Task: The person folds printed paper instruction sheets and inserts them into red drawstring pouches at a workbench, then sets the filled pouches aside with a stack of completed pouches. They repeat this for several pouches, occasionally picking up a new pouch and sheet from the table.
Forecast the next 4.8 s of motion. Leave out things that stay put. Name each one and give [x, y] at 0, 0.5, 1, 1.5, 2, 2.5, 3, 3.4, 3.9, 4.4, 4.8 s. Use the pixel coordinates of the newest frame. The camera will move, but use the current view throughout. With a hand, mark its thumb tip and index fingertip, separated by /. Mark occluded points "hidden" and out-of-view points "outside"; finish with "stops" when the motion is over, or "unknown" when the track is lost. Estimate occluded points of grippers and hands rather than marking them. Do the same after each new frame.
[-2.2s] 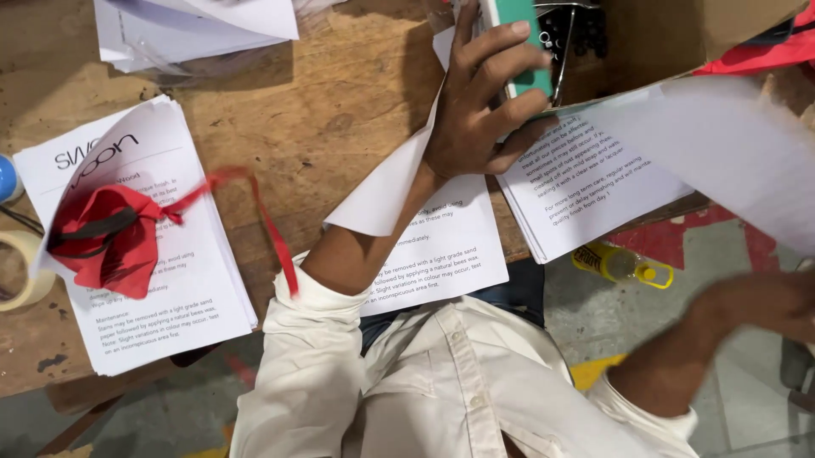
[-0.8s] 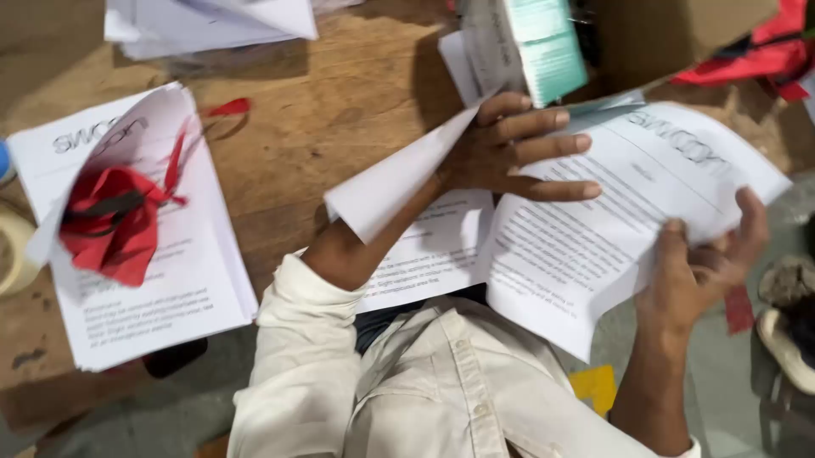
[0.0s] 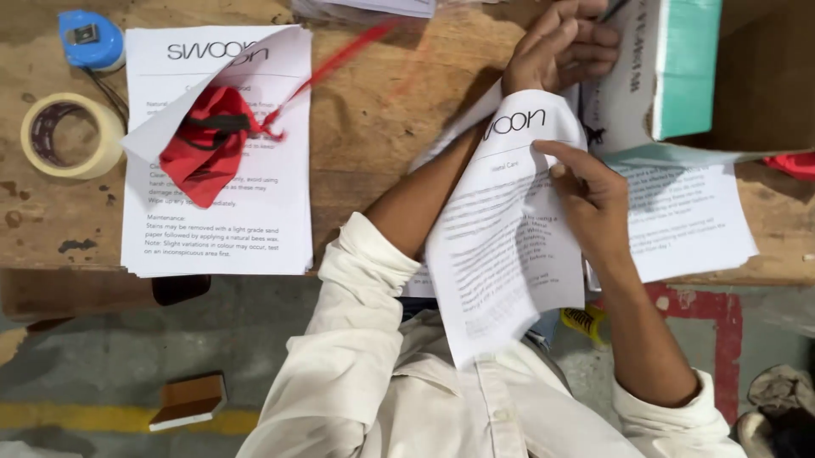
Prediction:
Swoon metal care sheet: [507, 229] [599, 225] [468, 190] [482, 198] [476, 175] [470, 176] stops
left hand: [575, 29]/[599, 7] outside/[572, 25] [457, 90]/[471, 46] [438, 85]/[459, 41] [424, 64]/[424, 44] [409, 94]/[400, 49] [418, 87]/[400, 63] [417, 82]/[395, 64] [417, 83]/[397, 64] [426, 93]/[411, 50] [424, 96]/[414, 56]
right hand: [560, 184]/[544, 150] [538, 178]/[534, 133] [541, 170]/[528, 117] [552, 177]/[531, 133] [538, 176]/[513, 129] [529, 172]/[493, 120] [531, 164]/[496, 111] [527, 155]/[495, 107] [525, 153]/[496, 107] [520, 159]/[509, 106] [444, 171]/[462, 116]

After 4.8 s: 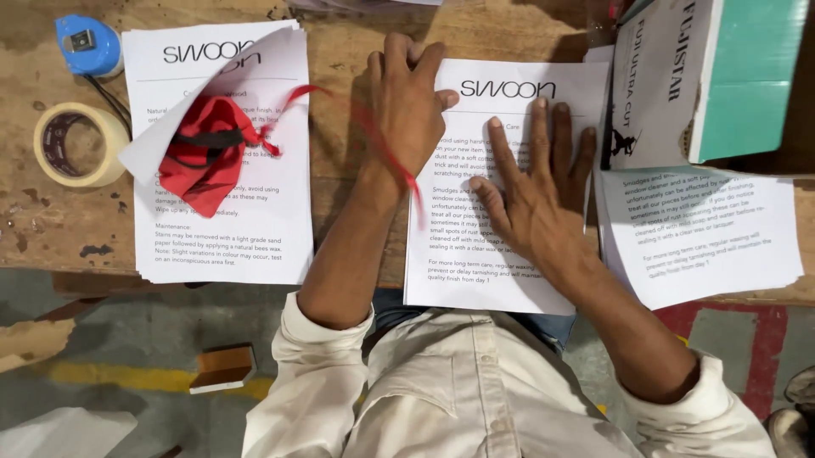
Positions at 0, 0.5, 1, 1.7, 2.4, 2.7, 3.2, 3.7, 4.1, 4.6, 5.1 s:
Swoon metal care sheet: [499, 186] [500, 186] [501, 184] [510, 180] [513, 178] [519, 180] [483, 163] [454, 167] [459, 164] [456, 177] [456, 177]
left hand: [453, 96]/[443, 54] [444, 102]/[470, 44] [483, 133]/[485, 80] [487, 125]/[487, 78] [474, 127]/[466, 80] [477, 129]/[457, 77] [454, 118]/[431, 69] [420, 115]/[405, 68] [402, 116]/[389, 66] [538, 79]/[581, 46] outside
right hand: [474, 185]/[495, 122] [472, 183]/[488, 127] [503, 157]/[538, 115] [564, 48]/[593, 24] [541, 125]/[574, 90] [576, 156]/[629, 109] [546, 134]/[546, 74] [497, 128]/[487, 89] [424, 144]/[409, 98] [384, 191]/[363, 146] [381, 215]/[357, 157]

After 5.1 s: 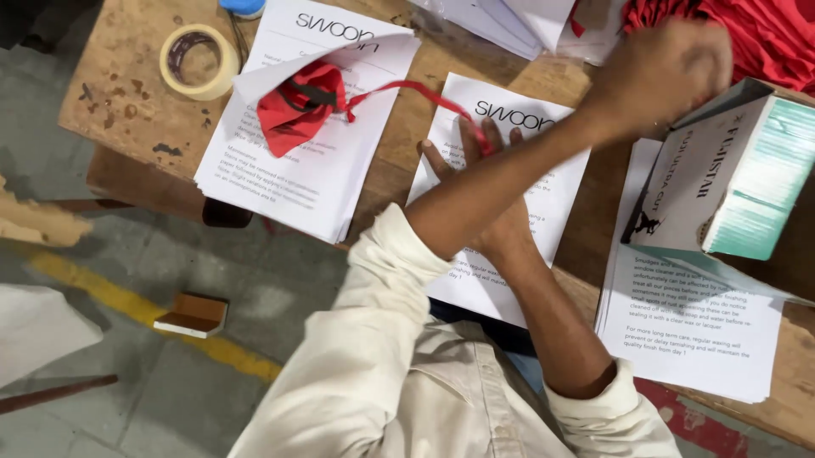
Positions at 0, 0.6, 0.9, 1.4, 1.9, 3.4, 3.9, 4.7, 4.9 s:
Swoon media unit assembly sheet: hidden [522, 2] [518, 0] outside outside outside outside outside outside
left hand: [709, 64]/[714, 81] outside outside outside outside outside [492, 7]/outside [471, 18]/outside [468, 11]/outside
right hand: [424, 203]/[428, 144] [505, 163]/[493, 152] [532, 123]/[528, 109] [504, 13]/outside outside [528, 18]/outside outside outside outside

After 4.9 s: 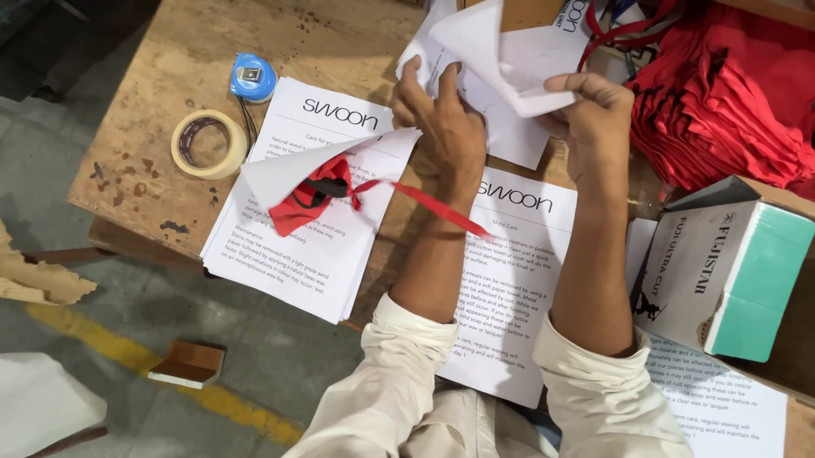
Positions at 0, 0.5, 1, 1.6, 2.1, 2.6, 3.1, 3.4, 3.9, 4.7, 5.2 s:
Swoon media unit assembly sheet: [516, 61] [502, 50] [502, 67] [502, 91] [517, 100] [534, 113] [680, 155] [592, 238] [662, 326] [607, 327] [613, 185]
left hand: [459, 100]/[456, 68] [451, 103]/[456, 81] [455, 98]/[476, 30] [474, 96]/[531, 64] [462, 118]/[502, 52] [466, 111]/[502, 62] [467, 110]/[479, 54] [465, 88]/[472, 58] [448, 94]/[396, 62] [453, 55]/[419, 39] [532, 47]/[521, 66]
right hand: [561, 91]/[550, 83] [567, 84]/[549, 80] [525, 74]/[533, 50] [534, 90]/[520, 84] [559, 85]/[544, 82] [578, 102]/[560, 87] [682, 187]/[661, 141] [670, 272]/[671, 278] [746, 241]/[745, 242] [694, 227]/[711, 232] [695, 139]/[692, 139]

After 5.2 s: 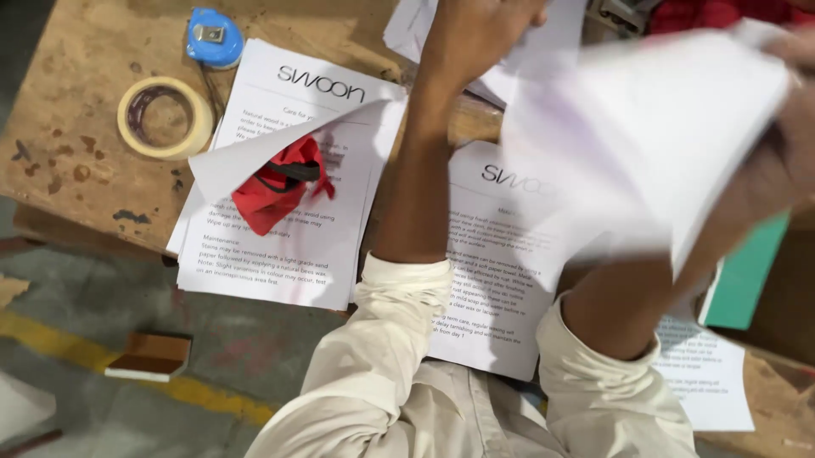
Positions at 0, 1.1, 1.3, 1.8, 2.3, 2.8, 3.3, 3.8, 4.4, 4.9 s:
Swoon media unit assembly sheet: [643, 140] [771, 54] [763, 53] [794, 41] [662, 94] [604, 222] [581, 242] [550, 282] [521, 264] [512, 259]
left hand: outside/[539, 10] [638, 382]/[658, 363] [615, 351]/[611, 349] [614, 190]/[607, 208] [620, 153]/[646, 135] [559, 60]/[650, 92] [575, 199]/[611, 172] [551, 193]/[596, 167] [539, 180]/[586, 149] [507, 174]/[531, 144]
right hand: [739, 87]/[737, 87] [732, 26]/outside [717, 27]/outside [773, 5]/outside [703, 115]/[685, 98] [641, 290]/[631, 279] [598, 294]/[612, 267] [589, 326]/[587, 282] [537, 272]/[539, 245] [532, 271]/[533, 241]

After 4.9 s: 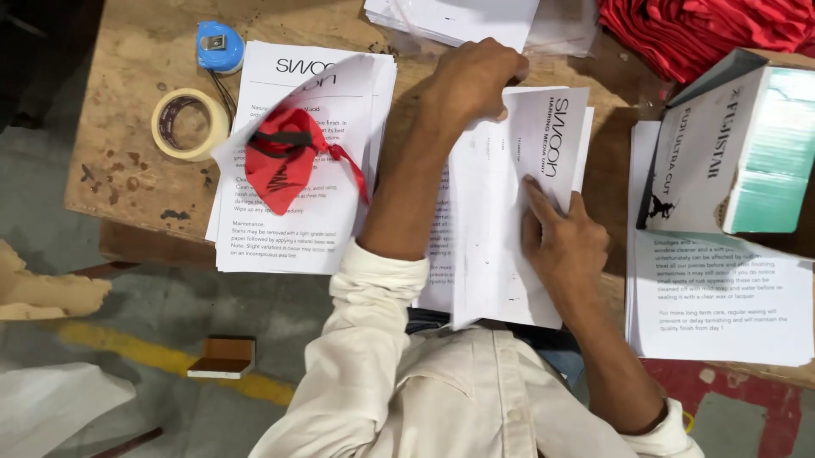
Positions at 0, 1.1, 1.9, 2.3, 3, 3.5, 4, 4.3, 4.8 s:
Swoon media unit assembly sheet: [512, 204] [500, 191] [496, 191] [494, 193] [498, 213] [506, 229] [501, 240] [531, 258] [557, 254]
left hand: [496, 119]/[517, 82] [467, 101]/[428, 63] [460, 98]/[437, 74] [459, 98]/[447, 86] [476, 115]/[473, 96] [495, 155]/[471, 87] [508, 176]/[472, 105] [491, 165]/[482, 129] [564, 218]/[561, 150]
right hand: [532, 211]/[527, 179] [528, 189]/[526, 166] [526, 189]/[524, 166] [524, 191]/[527, 161] [524, 131]/[514, 76] [539, 142]/[524, 126] [556, 151]/[548, 147] [623, 169]/[618, 175] [606, 170]/[599, 166]

